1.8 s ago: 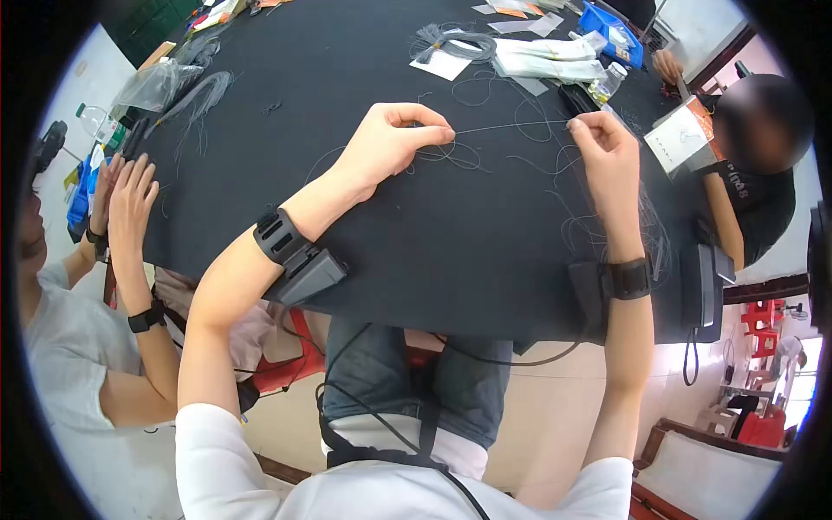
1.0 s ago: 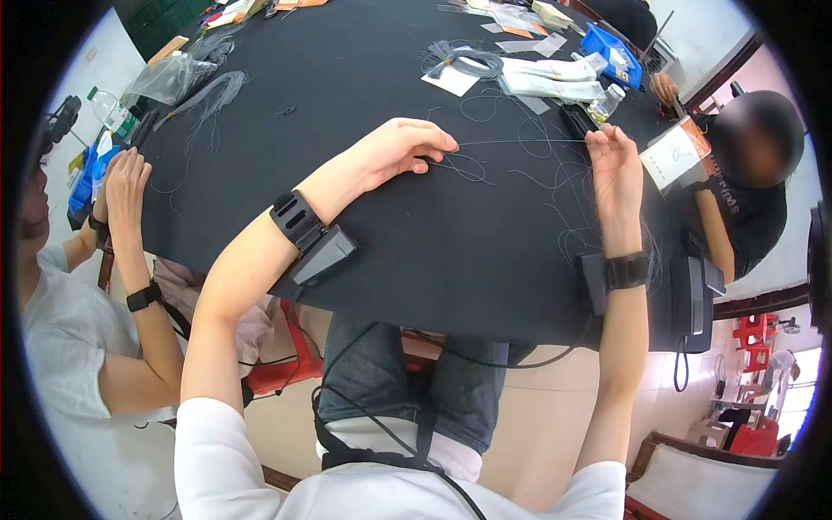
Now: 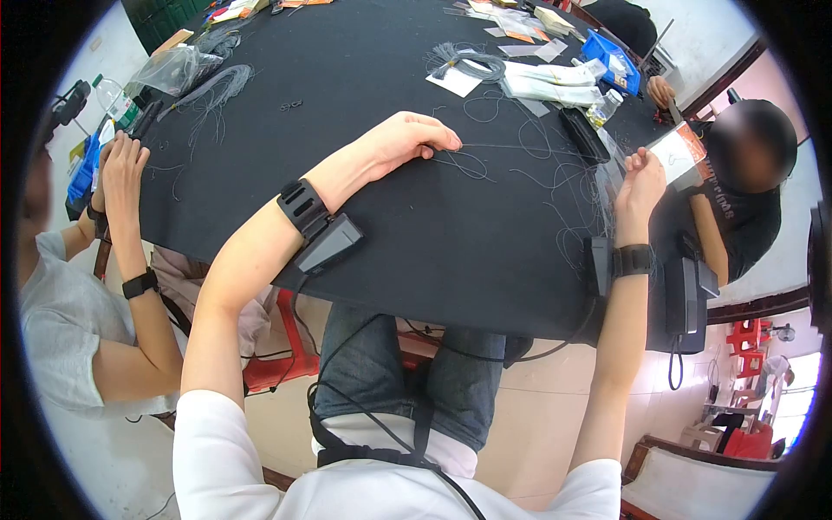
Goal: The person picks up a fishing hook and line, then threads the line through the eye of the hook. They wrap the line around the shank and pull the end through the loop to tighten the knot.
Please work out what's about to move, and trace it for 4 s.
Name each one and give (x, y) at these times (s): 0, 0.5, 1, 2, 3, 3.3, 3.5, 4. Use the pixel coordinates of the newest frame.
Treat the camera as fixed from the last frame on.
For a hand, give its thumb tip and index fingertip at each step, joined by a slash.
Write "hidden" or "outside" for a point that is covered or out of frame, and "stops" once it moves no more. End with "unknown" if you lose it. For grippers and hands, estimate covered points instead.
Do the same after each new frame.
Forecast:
thin gray fishing line: (539, 149) (544, 158) (547, 163) (501, 113) (419, 124) (416, 122) stops
left hand: (452, 141)/(458, 145) (458, 153)/(462, 154) (461, 160)/(465, 165) (395, 103)/(396, 109) (298, 109)/(295, 96) (299, 110)/(299, 102) (299, 108)/(300, 104) (315, 99)/(316, 95)
right hand: (649, 149)/(644, 150) (653, 158)/(650, 158) (653, 159)/(649, 158) (644, 153)/(637, 149) (615, 145)/(606, 143) stops

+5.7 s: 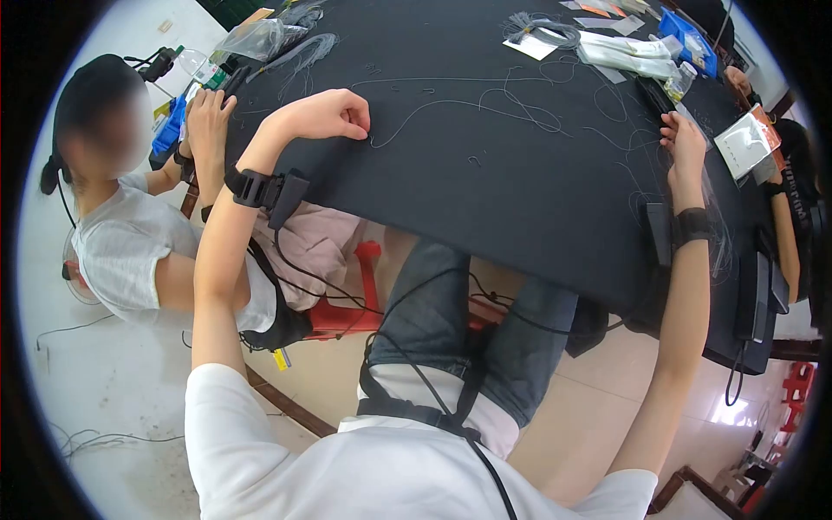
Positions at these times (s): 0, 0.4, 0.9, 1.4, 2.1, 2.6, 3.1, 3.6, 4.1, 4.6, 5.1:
thin gray fishing line: (481, 79) (482, 80) (483, 79) (482, 78) (505, 51) (419, 65) stops
thin gray fishing line: (501, 112) (500, 111) (500, 108) (497, 112) (464, 100) stops
left hand: (363, 133)/(361, 130) (365, 135)/(363, 133) (360, 121)/(360, 117) (375, 60)/(371, 62) (562, 100)/(578, 143) (574, 93)/(602, 121) (577, 105)/(599, 128) (576, 107)/(598, 125) (576, 100)/(598, 81) (580, 106)/(600, 78) (582, 107)/(593, 125)
right hand: (675, 112)/(667, 112) (673, 112)/(665, 112) (672, 111)/(665, 111) (671, 110)/(664, 111) (763, 127)/(750, 121) (690, 177)/(694, 177) (685, 171)/(691, 182) (734, 123)/(727, 127) (685, 53)/(685, 61) (639, 59)/(631, 57) (653, 56)/(644, 55)

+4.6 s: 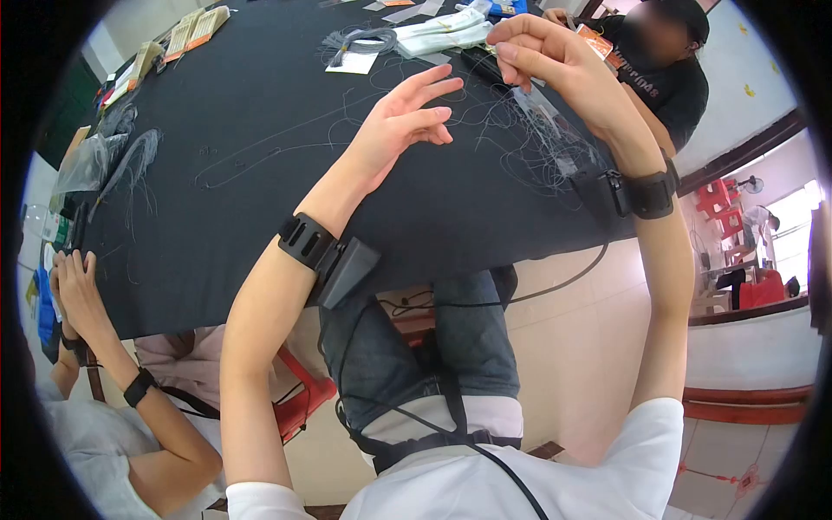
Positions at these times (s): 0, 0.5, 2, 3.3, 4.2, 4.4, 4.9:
thin gray fishing line: (309, 146) (309, 146) (326, 143) (335, 127) (343, 162) (354, 147) (368, 158)
left hand: (448, 108)/(450, 72) (447, 108)/(459, 120) (429, 80)/(459, 93) (289, 162)/(293, 171) (313, 184)/(306, 186) (343, 150)/(339, 127) (358, 150)/(358, 160)
right hand: (505, 48)/(489, 46) (514, 40)/(500, 39) (465, 107)/(456, 99) (363, 148)/(356, 126) (369, 146)/(367, 161) (370, 142)/(365, 158) (375, 145)/(372, 161)

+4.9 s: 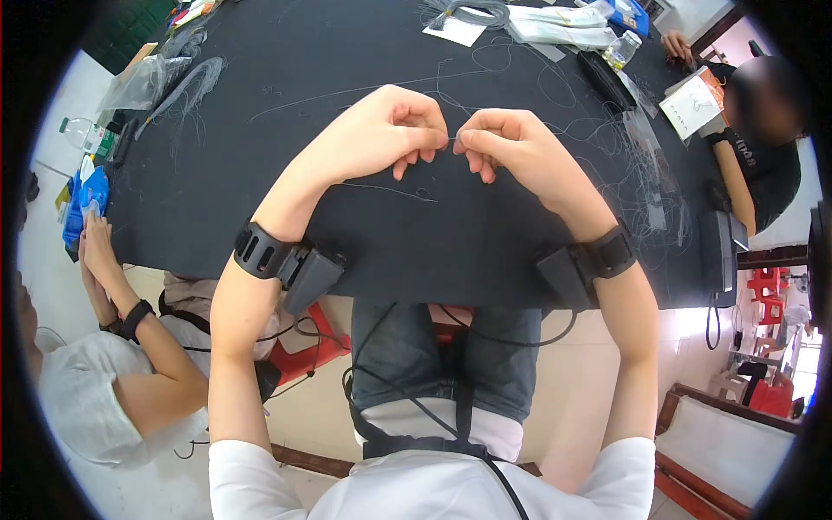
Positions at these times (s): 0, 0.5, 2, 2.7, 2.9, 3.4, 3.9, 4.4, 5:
thin gray fishing line: (451, 139) (452, 145) (446, 132) (457, 142) (454, 139) (473, 122) (472, 119) (463, 114) (462, 118)
small dark fishing hook: (428, 195) (428, 195) (428, 195) (428, 195) (428, 195) (428, 195) (443, 193) (462, 145) (461, 136)
left hand: (445, 138)/(442, 148) (431, 138)/(429, 150) (440, 140)/(438, 137) (447, 148)/(451, 142) (447, 145)/(450, 144) (432, 129)/(437, 130) (431, 141)/(431, 142) (453, 146)/(455, 147) (453, 138)/(456, 144)
right hand: (466, 137)/(457, 153) (479, 149)/(479, 159) (457, 135)/(462, 139) (467, 142)/(462, 150) (466, 145)/(461, 152) (468, 174)/(474, 174) (458, 193)/(461, 191) (472, 146)/(474, 141) (473, 143)/(476, 136)

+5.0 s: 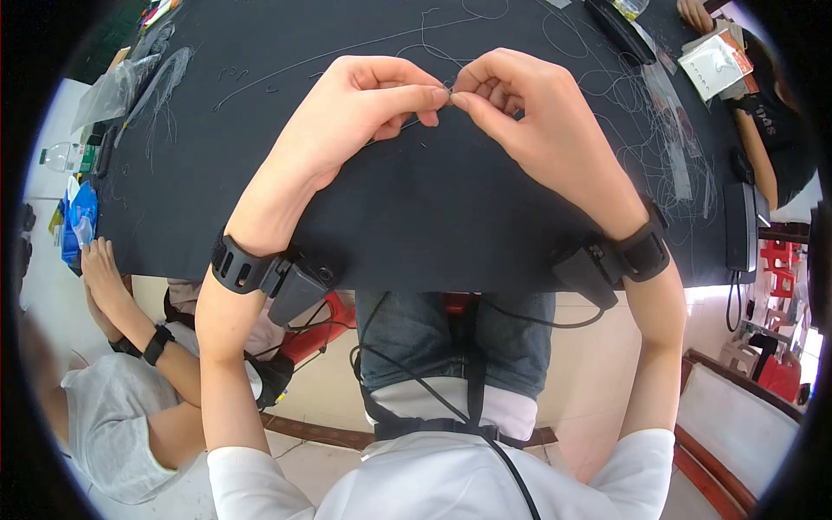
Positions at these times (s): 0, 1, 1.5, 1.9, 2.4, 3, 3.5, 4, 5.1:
thin gray fishing line: (450, 71) (442, 65) (444, 65) (453, 74) (444, 66) (448, 69) (451, 84) (451, 88) (445, 84)
small dark fishing hook: (450, 94) (447, 83) (444, 77) (448, 75) (446, 73) (449, 79) (439, 77) (440, 79) (434, 74)
left hand: (440, 96)/(445, 103) (432, 91)/(443, 95) (423, 73)/(440, 79) (427, 71)/(443, 75) (428, 73)/(441, 75) (435, 87)/(445, 88) (437, 85)/(442, 92) (435, 87)/(443, 89) (428, 84)/(437, 85)
right hand: (466, 101)/(470, 92) (467, 91)/(465, 80) (462, 91)/(460, 83) (468, 79)/(465, 76) (462, 84)/(458, 74) (464, 85)/(457, 80) (471, 86)/(462, 80) (469, 96)/(467, 92) (463, 95)/(459, 86)

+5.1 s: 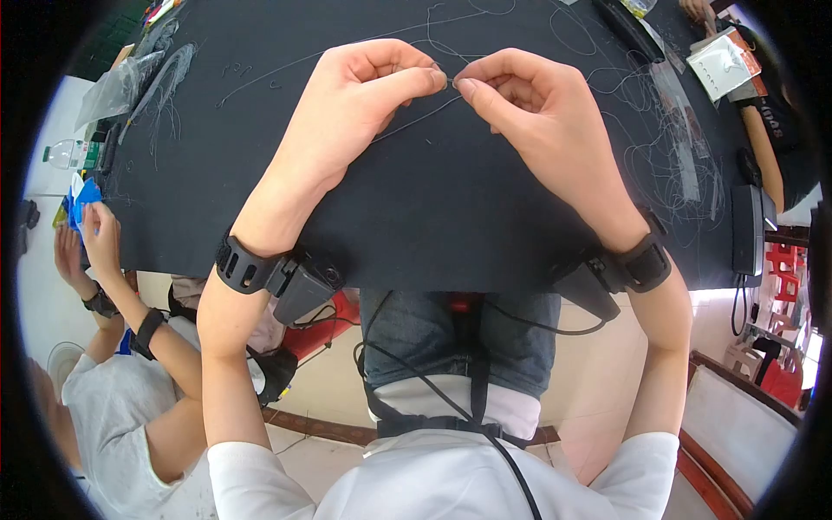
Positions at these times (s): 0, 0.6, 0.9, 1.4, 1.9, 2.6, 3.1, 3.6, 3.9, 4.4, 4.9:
thin gray fishing line: (451, 79) (454, 81) (454, 82) (460, 77) (462, 76) (460, 91) (459, 94) (547, 71) (560, 72) (470, 45) (474, 52)
small dark fishing hook: (439, 69) (436, 69) (440, 70) (452, 68) (454, 65) (454, 78) (466, 57) (550, 32) (555, 44) (459, 13) (477, 41)
left hand: (433, 79)/(442, 80) (428, 76)/(437, 75) (435, 78)/(442, 80) (445, 81)/(449, 81) (446, 80)/(446, 81) (451, 89)/(452, 92) (452, 57)/(457, 63) (546, 26)/(538, 38) (553, 37)/(544, 53) (456, 8)/(455, 19) (481, 46)/(475, 50)
right hand: (469, 91)/(465, 82) (479, 90)/(480, 84) (472, 91)/(470, 68) (475, 86)/(474, 77) (481, 84)/(478, 75) (473, 93)/(474, 84) (485, 92)/(468, 54) (434, 144)/(412, 100) (448, 117)/(415, 98) (487, 64)/(462, 102) (499, 54)/(486, 68)

